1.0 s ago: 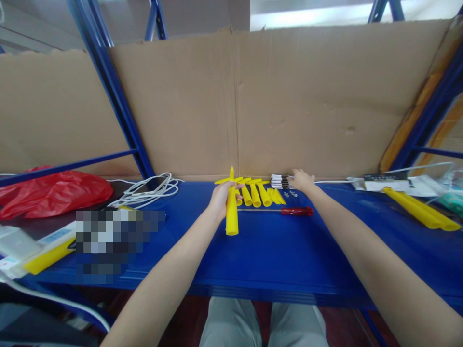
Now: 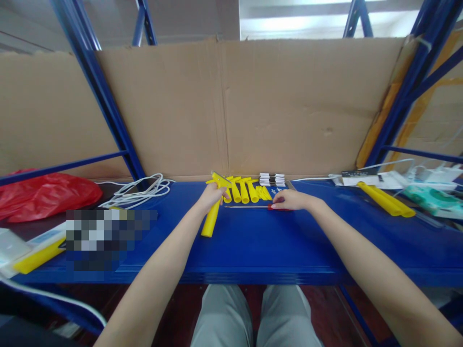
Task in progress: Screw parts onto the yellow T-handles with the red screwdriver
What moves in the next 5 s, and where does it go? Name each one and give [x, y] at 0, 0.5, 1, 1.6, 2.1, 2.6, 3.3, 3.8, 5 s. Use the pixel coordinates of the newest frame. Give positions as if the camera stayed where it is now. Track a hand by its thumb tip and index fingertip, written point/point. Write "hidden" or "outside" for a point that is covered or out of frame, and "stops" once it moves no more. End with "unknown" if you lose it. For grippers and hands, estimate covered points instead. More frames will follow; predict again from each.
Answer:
red screwdriver: [269, 207] [269, 204] [273, 191] stops
right hand: [270, 208]/[275, 209] [271, 208]/[272, 206] [278, 194]/[280, 193] [278, 193]/[279, 192] [277, 193]/[279, 192] [278, 193]/[279, 192] [278, 191]/[277, 190] [274, 192]/[275, 194] [275, 192]/[275, 186]

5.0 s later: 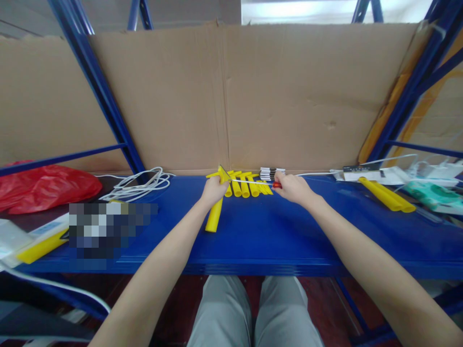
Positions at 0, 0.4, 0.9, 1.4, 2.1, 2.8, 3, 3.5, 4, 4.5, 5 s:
right hand: [275, 187]/[275, 181] [276, 185]/[275, 183] [274, 186]/[274, 185] [273, 186]/[275, 185] [273, 185]/[276, 186] [274, 189]/[277, 186] [273, 190]/[276, 187] [273, 192]/[277, 189] [274, 193]/[278, 189] [276, 195]/[279, 191] [272, 195]/[277, 195]

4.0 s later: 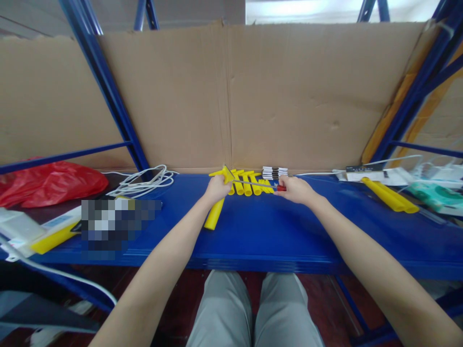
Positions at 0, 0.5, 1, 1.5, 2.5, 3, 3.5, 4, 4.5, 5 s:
right hand: [275, 192]/[279, 188] [278, 194]/[281, 190] [274, 194]/[279, 193] [273, 196]/[276, 195] [271, 199]/[278, 202] stops

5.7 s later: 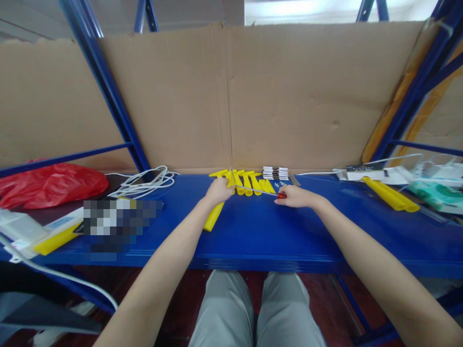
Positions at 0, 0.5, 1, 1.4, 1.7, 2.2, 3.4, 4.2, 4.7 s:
yellow T-handle: [220, 201] [220, 202] [219, 202] [219, 201] [220, 202] [223, 202] [234, 207] [225, 202] [227, 204]
red screwdriver: [276, 195] [276, 192] [275, 192] [276, 193] [280, 193] [274, 201] [275, 206] stops
left hand: [232, 186]/[228, 187] [232, 187]/[228, 188] [229, 186]/[228, 187] [231, 186]/[229, 188] [231, 185]/[229, 188] [237, 186]/[234, 191] [254, 194]/[247, 201] [239, 185]/[236, 192] [241, 187]/[238, 194]
right hand: [275, 200]/[281, 201] [275, 195]/[282, 198] [273, 196]/[278, 199] [277, 199]/[281, 194] [282, 200]/[286, 194] [273, 205]/[276, 203] [258, 194]/[257, 196] [268, 188]/[267, 190] [286, 181]/[285, 183]

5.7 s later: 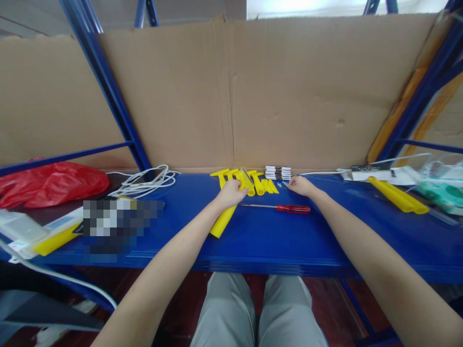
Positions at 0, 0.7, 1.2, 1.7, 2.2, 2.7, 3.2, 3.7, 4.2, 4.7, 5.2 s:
yellow T-handle: [230, 205] [267, 197] [273, 194] [251, 191] [228, 194] [230, 195] [226, 196] [235, 194] [232, 182] [224, 187] [227, 189]
left hand: [247, 189]/[243, 196] [281, 184]/[282, 184] [282, 184]/[284, 182] [265, 179]/[266, 181] [241, 184]/[242, 177] [244, 191]/[247, 178] [241, 192]/[243, 178] [248, 190]/[254, 177] [238, 177]/[239, 163] [231, 178]/[229, 166] [234, 179]/[233, 168]
right hand: [289, 185]/[288, 189] [293, 186]/[290, 188] [291, 187]/[289, 189] [285, 189]/[281, 193] [285, 189]/[276, 190] [284, 188]/[277, 189] [263, 190]/[255, 180] [269, 184]/[263, 184] [269, 180]/[267, 177] [274, 207]/[280, 205] [281, 205]/[284, 201]

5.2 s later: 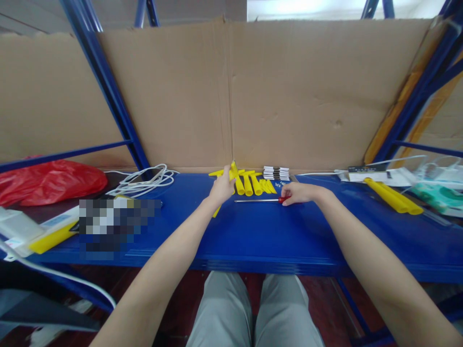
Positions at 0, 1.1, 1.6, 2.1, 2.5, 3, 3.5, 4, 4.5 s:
yellow T-handle: [225, 189] [225, 197] [225, 198] [222, 197] [220, 195] [221, 193] [222, 192] [225, 196] [227, 199]
red screwdriver: [279, 200] [281, 182] [282, 182] [279, 182] [275, 180] [275, 182] stops
left hand: [232, 179]/[231, 168] [240, 184]/[237, 175] [241, 185]/[238, 175] [235, 183]/[234, 175] [230, 183]/[229, 174] [231, 182]/[230, 172] [231, 181]/[230, 170] [235, 183]/[233, 174] [235, 185]/[232, 177]
right hand: [279, 205]/[281, 202] [286, 187]/[287, 183] [285, 188]/[288, 183] [282, 186]/[285, 183] [278, 183]/[277, 183] [277, 186]/[277, 184] [276, 183]/[278, 185] [277, 184]/[279, 186] [277, 188]/[280, 187]

